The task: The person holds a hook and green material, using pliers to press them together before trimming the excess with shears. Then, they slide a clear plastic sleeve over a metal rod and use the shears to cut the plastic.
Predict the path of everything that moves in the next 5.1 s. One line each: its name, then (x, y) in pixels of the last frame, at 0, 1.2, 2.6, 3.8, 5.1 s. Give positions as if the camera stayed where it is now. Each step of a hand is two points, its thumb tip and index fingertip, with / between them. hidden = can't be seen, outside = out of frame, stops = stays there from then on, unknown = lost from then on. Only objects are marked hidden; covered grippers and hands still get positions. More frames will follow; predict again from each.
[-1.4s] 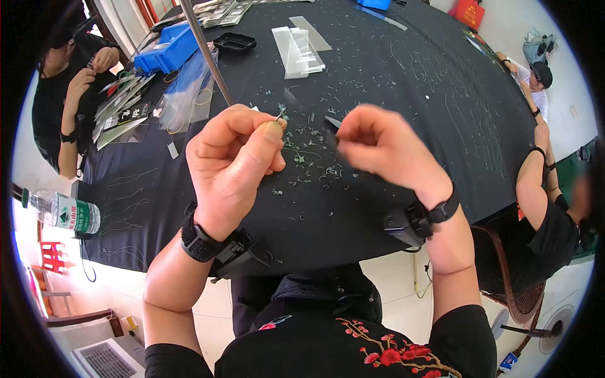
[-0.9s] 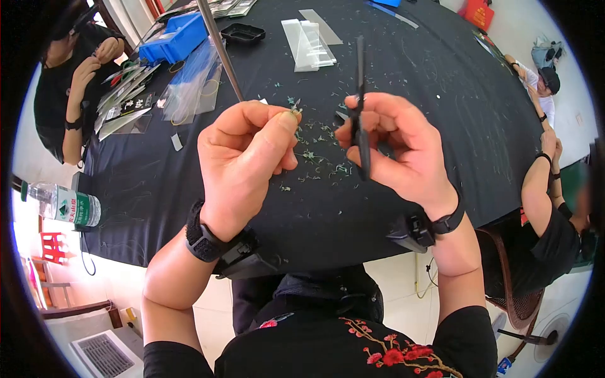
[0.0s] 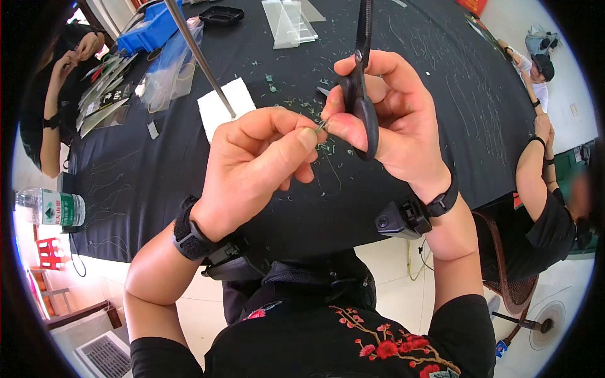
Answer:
black scissors: (359, 80) (344, 89) (339, 95) (304, 115) (310, 121)
small fishing hook with green line: (320, 127) (311, 127) (306, 129) (271, 100) (275, 112)
left hand: (306, 135)/(315, 134) (298, 131)/(303, 137) (294, 133)/(299, 138) (262, 116)/(260, 114) (267, 109)/(263, 112)
right hand: (335, 126)/(340, 64) (320, 127)/(329, 72) (320, 132)/(325, 77) (309, 147)/(296, 95) (335, 146)/(308, 108)

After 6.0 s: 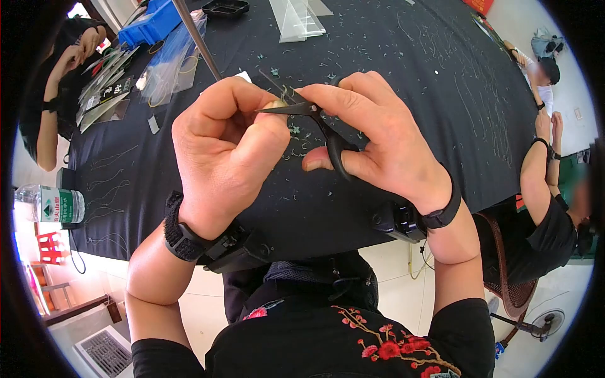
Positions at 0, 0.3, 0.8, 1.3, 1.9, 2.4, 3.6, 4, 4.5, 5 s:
black scissors: (320, 116) (318, 117) (318, 122) (397, 88) (406, 85) (403, 86) (394, 91) (393, 86) (326, 116) (321, 119)
small fishing hook with green line: (283, 98) (286, 100) (289, 110) (317, 131) (329, 124) (329, 124) (325, 126) (317, 118) (279, 87) (280, 91)
left hand: (274, 111)/(274, 113) (280, 116)/(277, 112) (281, 113)/(278, 111) (300, 136)/(305, 143) (317, 136)/(323, 128) (310, 128)/(322, 130) (312, 127)/(314, 130) (301, 123)/(303, 127) (270, 99)/(262, 104) (271, 105)/(267, 105)
right hand: (319, 167)/(307, 96) (319, 157)/(307, 98) (324, 154)/(315, 112) (334, 127)/(339, 68) (347, 125)/(349, 69) (347, 127)/(348, 74) (343, 132)/(342, 79) (342, 127)/(346, 77) (317, 161)/(316, 86) (318, 157)/(311, 95)

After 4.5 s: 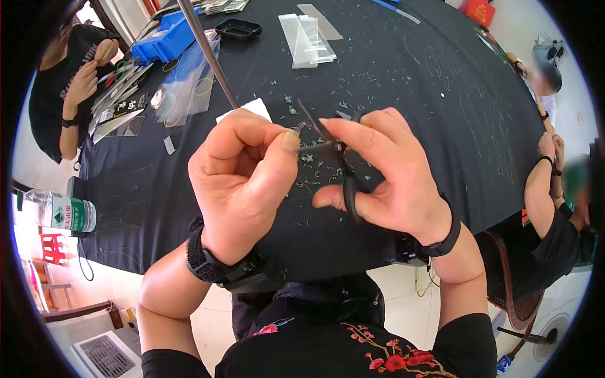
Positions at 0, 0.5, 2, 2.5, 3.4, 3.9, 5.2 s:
black scissors: (340, 153) (335, 154) (349, 145) (338, 147) (339, 148) (341, 151) (412, 120)
small fishing hook with green line: (299, 129) (299, 132) (302, 128) (302, 126) (308, 129) (307, 133) (342, 161)
left hand: (291, 139)/(283, 144) (291, 144)/(288, 145) (294, 135)/(292, 139) (288, 130)/(293, 133) (299, 135)/(300, 135) (302, 136)/(299, 141) (332, 170)/(338, 167)
right hand: (331, 193)/(332, 125) (331, 189)/(327, 133) (333, 190)/(335, 131) (331, 183)/(331, 129) (340, 174)/(336, 137) (351, 173)/(343, 141) (359, 160)/(362, 109)

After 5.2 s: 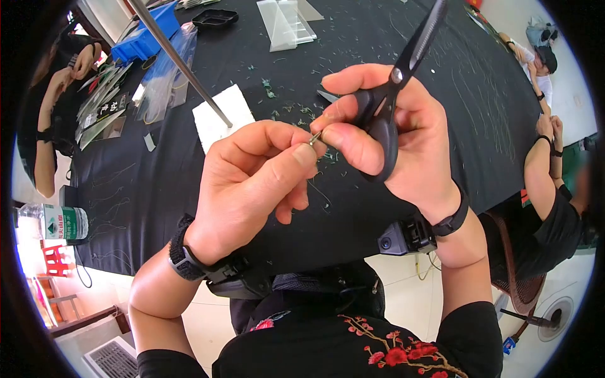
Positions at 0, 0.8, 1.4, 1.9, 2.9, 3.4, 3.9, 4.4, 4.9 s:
black scissors: (393, 87) (387, 99) (317, 135) (313, 135) (329, 131) (322, 142) (315, 153) stops
small fishing hook with green line: (314, 140) (316, 141) (266, 121) (273, 123) (277, 120) (282, 122) (292, 128) (277, 115) (224, 131)
left hand: (302, 151)/(312, 148) (298, 140)/(309, 144) (256, 130)/(248, 130) (261, 134)/(255, 129) (264, 126)/(259, 130) (263, 134)/(261, 132) (281, 138)/(279, 137) (273, 129)/(273, 122) (264, 131)/(264, 126)
right hand: (334, 138)/(332, 78) (342, 143)/(339, 88) (311, 192)/(300, 106) (312, 172)/(301, 112) (312, 174)/(329, 132) (335, 158)/(353, 142) (319, 124)/(300, 123) (280, 43)/(288, 46) unknown

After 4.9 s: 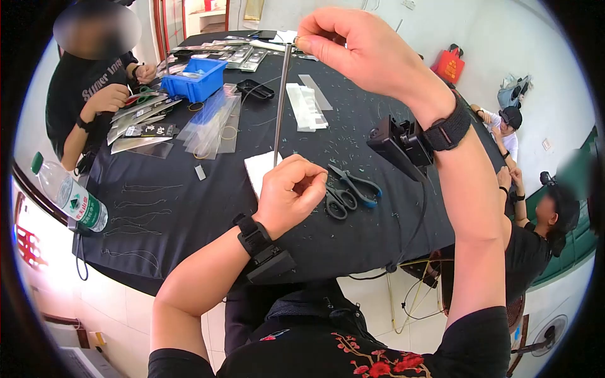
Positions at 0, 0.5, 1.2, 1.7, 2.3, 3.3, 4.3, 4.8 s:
small fishing hook with green line: (326, 171) (326, 176) (326, 176) (322, 171) (289, 132) (286, 52) (281, 63) (293, 54)
left hand: (321, 178)/(322, 176) (323, 181)/(323, 179) (322, 182)/(324, 181) (315, 174)/(316, 172) (289, 133)/(281, 109) (289, 132)/(286, 121) stops
right hand: (305, 42)/(311, 41) (298, 48)/(301, 43) (297, 67)/(299, 48) (296, 88)/(296, 86) (287, 142)/(288, 146) (293, 63)/(293, 57) (282, 74)/(281, 59) (293, 65)/(287, 52)

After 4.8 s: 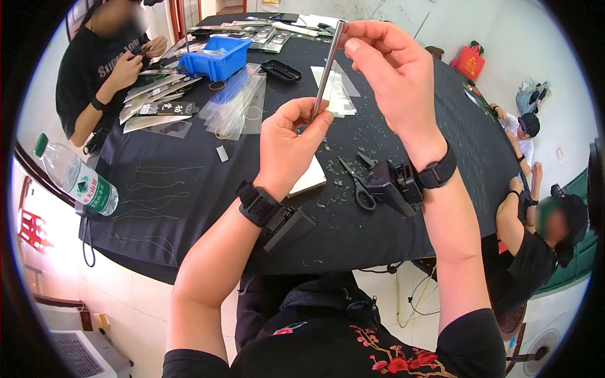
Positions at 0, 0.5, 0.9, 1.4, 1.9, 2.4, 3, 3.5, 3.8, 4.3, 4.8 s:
small fishing hook with green line: (345, 33) (346, 27) (389, 19) (354, 114) (356, 121) (364, 133) (363, 131) (359, 134) stops
left hand: (329, 117)/(324, 104) (328, 117)/(323, 105) (315, 111)/(296, 77) (345, 135)/(342, 112) (343, 136)/(347, 126) (356, 140)/(356, 136) (357, 139)/(361, 132) (352, 140)/(354, 141) (348, 139)/(350, 139) (350, 142)/(350, 142) (351, 144)/(348, 143)
right hand: (352, 44)/(343, 30) (356, 28)/(347, 23) (399, 20)/(392, 12) (364, 112)/(364, 116) (363, 121)/(367, 128) (375, 130)/(370, 121) (371, 129)/(364, 122) (416, 184)/(412, 139) (445, 302)/(439, 300) (387, 178)/(392, 170) (371, 199)/(375, 188)

